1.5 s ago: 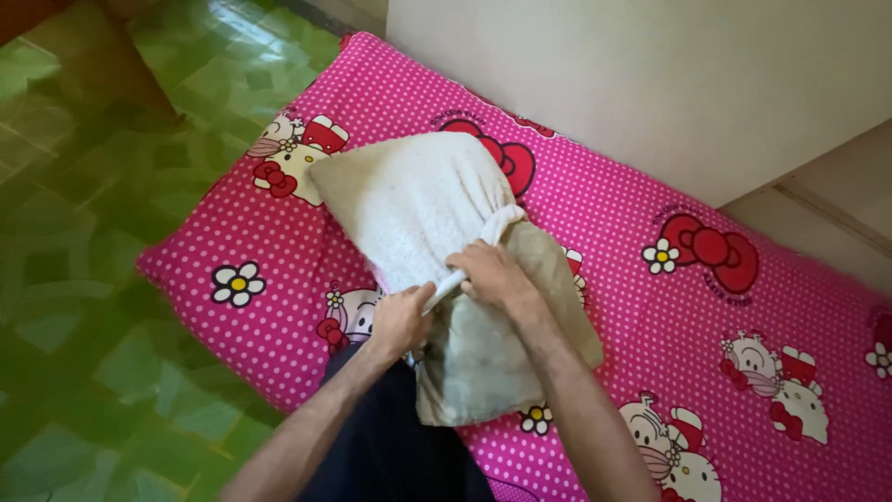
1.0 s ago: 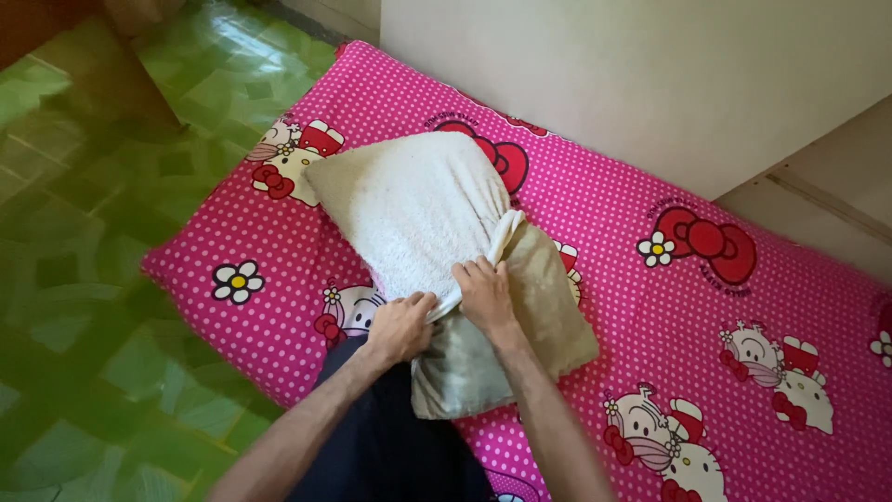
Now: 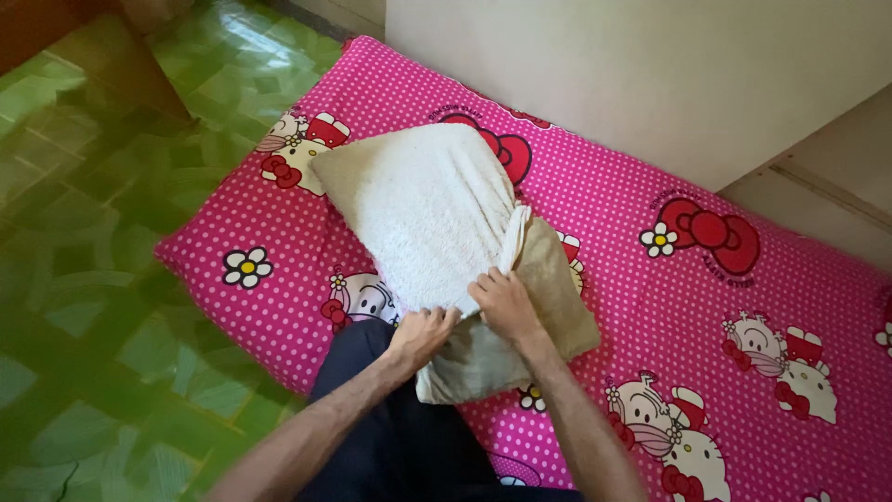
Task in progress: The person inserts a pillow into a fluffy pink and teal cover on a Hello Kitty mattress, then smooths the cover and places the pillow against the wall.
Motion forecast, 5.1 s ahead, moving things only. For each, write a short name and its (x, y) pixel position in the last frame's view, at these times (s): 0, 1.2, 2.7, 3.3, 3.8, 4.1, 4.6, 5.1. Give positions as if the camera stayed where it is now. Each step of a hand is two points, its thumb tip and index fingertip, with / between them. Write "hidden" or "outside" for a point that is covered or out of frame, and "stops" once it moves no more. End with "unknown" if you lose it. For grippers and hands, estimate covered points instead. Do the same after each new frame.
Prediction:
fluffy white and pink pillow cover: (422, 216) (415, 198) (432, 208) (421, 214) (425, 221) (428, 218) (435, 224) (439, 230)
gray-green pillow: (509, 328) (509, 328) (506, 329) (500, 339) (497, 347) (500, 347) (514, 351) (509, 361)
left hand: (449, 323)/(446, 320) (498, 232)/(496, 219) (525, 279)/(538, 257) (532, 276)/(511, 240) (507, 274)/(509, 264) (503, 291)/(504, 274) (533, 271)/(537, 251) (544, 302)/(540, 294)
right hand: (484, 302)/(478, 295) (521, 244)/(503, 232) (543, 263)/(539, 232) (539, 246)/(525, 243) (543, 267)/(541, 266) (550, 276)/(543, 263) (555, 309)/(555, 312) (564, 303)/(566, 279)

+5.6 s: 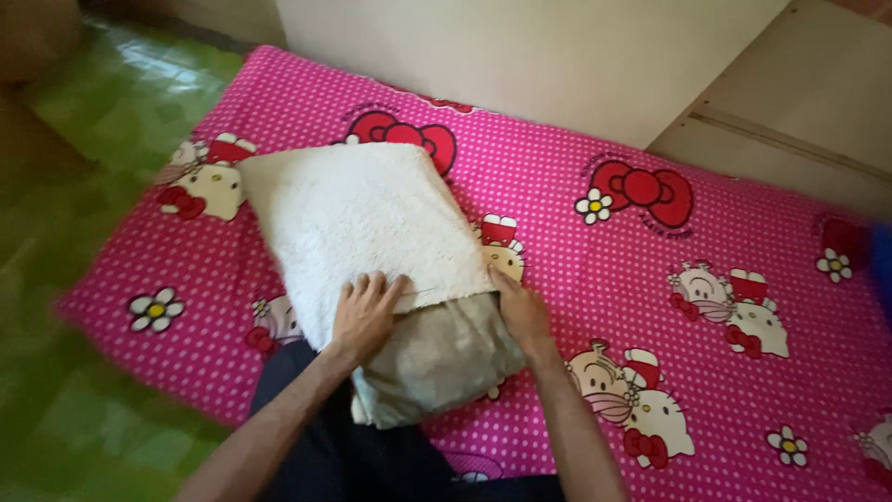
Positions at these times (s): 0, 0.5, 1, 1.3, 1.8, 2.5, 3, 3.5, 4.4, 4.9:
fluffy white and pink pillow cover: (362, 230) (352, 238) (353, 240) (351, 233) (345, 226) (349, 225) (346, 231) (345, 237) (348, 238) (352, 240)
gray-green pillow: (439, 351) (454, 346) (453, 337) (450, 320) (452, 299) (450, 312) (444, 328) (440, 333) (449, 330) (448, 332)
left hand: (392, 306)/(403, 278) (369, 331)/(383, 304) (349, 351)/(354, 344) (355, 370)/(367, 348) (365, 349)/(366, 336) (378, 376)/(386, 367) (376, 386)/(380, 382) (371, 376)/(378, 374) (366, 367)/(367, 358) (378, 375)/(370, 361)
right hand: (501, 291)/(482, 273) (400, 393)/(387, 360) (400, 374)/(383, 354) (406, 320)/(396, 298) (430, 276)/(420, 254) (401, 297)/(392, 281) (377, 324)/(366, 316) (377, 354)/(362, 338) (382, 370)/(373, 361) (368, 388)/(372, 360)

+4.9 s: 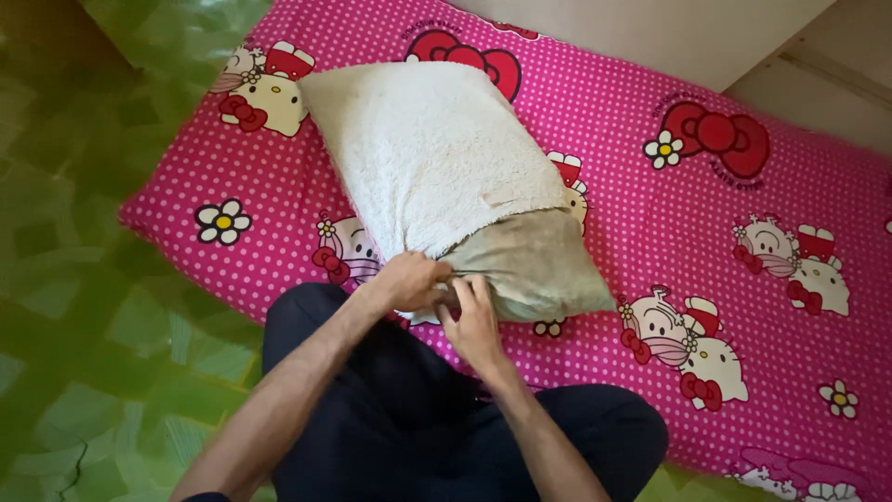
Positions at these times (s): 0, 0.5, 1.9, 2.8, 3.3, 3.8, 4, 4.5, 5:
fluffy white and pink pillow cover: (432, 156) (430, 157) (390, 119) (416, 133) (420, 131) (423, 132) (419, 136) stops
gray-green pillow: (523, 261) (523, 264) (492, 186) (491, 205) (489, 220) (493, 224) (484, 225) stops
left hand: (451, 297)/(441, 285) (449, 322)/(436, 301) (452, 247)/(460, 244) (476, 259)/(479, 248) (461, 281)/(472, 255) (461, 268)/(465, 258) (466, 281)/(457, 267) (471, 284)/(454, 277) (491, 300)/(537, 253)
right hand: (442, 310)/(447, 282) (447, 325)/(447, 315) (473, 208)/(449, 202) (489, 268)/(479, 236) (476, 291)/(481, 277) (487, 304)/(485, 291) (488, 312)/(486, 295) (509, 295)/(522, 287) (515, 295)/(517, 286)

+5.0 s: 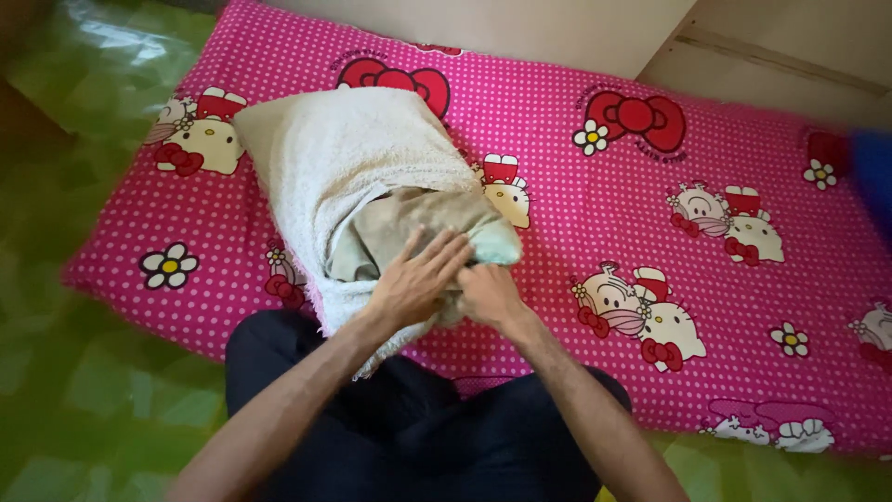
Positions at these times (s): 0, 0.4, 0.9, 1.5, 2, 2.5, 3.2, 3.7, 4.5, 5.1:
fluffy white and pink pillow cover: (346, 160) (349, 165) (352, 168) (360, 179) (361, 184) (364, 189) (369, 198) (365, 204) stops
gray-green pillow: (418, 230) (417, 234) (417, 241) (414, 250) (395, 245) (395, 253) (356, 271) (375, 265) (402, 263) (396, 270)
left hand: (439, 300)/(470, 247) (438, 275)/(438, 267) (431, 298)/(427, 280) (464, 309)/(454, 302) (463, 259)/(460, 251) (452, 273)/(451, 261) (458, 280)/(429, 287) (462, 298)/(432, 282) (359, 331)/(365, 323) (356, 300)/(359, 287)
right hand: (463, 292)/(465, 283) (472, 313)/(475, 302) (495, 315)/(499, 303) (486, 293)/(481, 275) (467, 270)/(502, 249) (484, 269)/(474, 245) (487, 226)/(484, 220) (476, 228)/(480, 223) (357, 336)/(360, 300) (356, 332)/(393, 323)

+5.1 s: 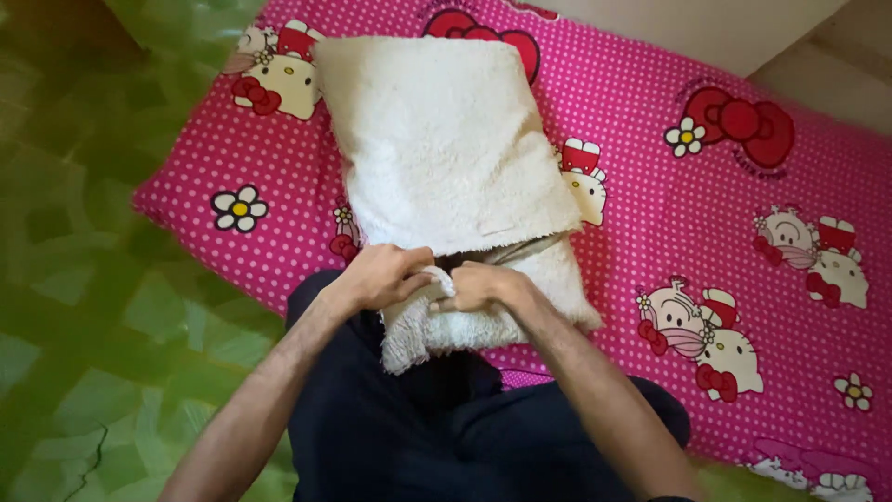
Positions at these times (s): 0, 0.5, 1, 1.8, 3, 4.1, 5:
gray-green pillow: (481, 257) (475, 265) (475, 265) (497, 261) (484, 256) (462, 259) (472, 277)
left hand: (430, 278)/(433, 265) (437, 312)/(429, 295) (437, 326)/(420, 319) (496, 340)/(484, 312) (527, 284)/(532, 284) (509, 296)/(507, 295) (543, 285)/(550, 279)
right hand: (426, 311)/(461, 307) (474, 320)/(477, 294) (463, 320)/(468, 322) (530, 309)/(537, 303) (580, 275)/(577, 272) (565, 299)/(552, 281) (577, 270)/(576, 273)

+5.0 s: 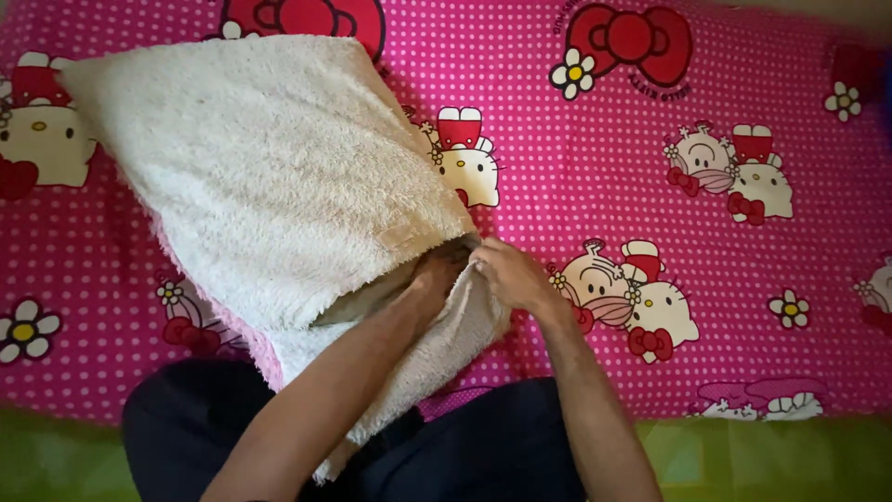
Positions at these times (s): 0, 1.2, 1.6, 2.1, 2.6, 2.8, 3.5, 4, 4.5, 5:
fluffy white and pink pillow cover: (293, 216) (302, 221) (303, 232) (296, 248) (303, 231) (305, 233) (301, 242) (316, 212) (307, 240) (298, 256)
gray-green pillow: (383, 290) (366, 296) (357, 298) (413, 273) stops
left hand: (465, 275)/(470, 266) (428, 304)/(444, 303) (447, 302)/(442, 305) (383, 296)/(390, 250) (389, 257)/(401, 228) (395, 242)/(404, 219) (397, 281)/(399, 250) (427, 225)/(428, 195) (401, 287)/(401, 247) (347, 381)/(339, 368)
right hand: (478, 270)/(478, 273) (468, 294)/(468, 297) (462, 294)/(463, 298) (473, 290)/(468, 290) (394, 236)/(388, 235) (391, 236)/(384, 237) (428, 263)/(421, 263) (432, 227)/(422, 227) (449, 280)/(443, 278) (340, 332)/(349, 335)

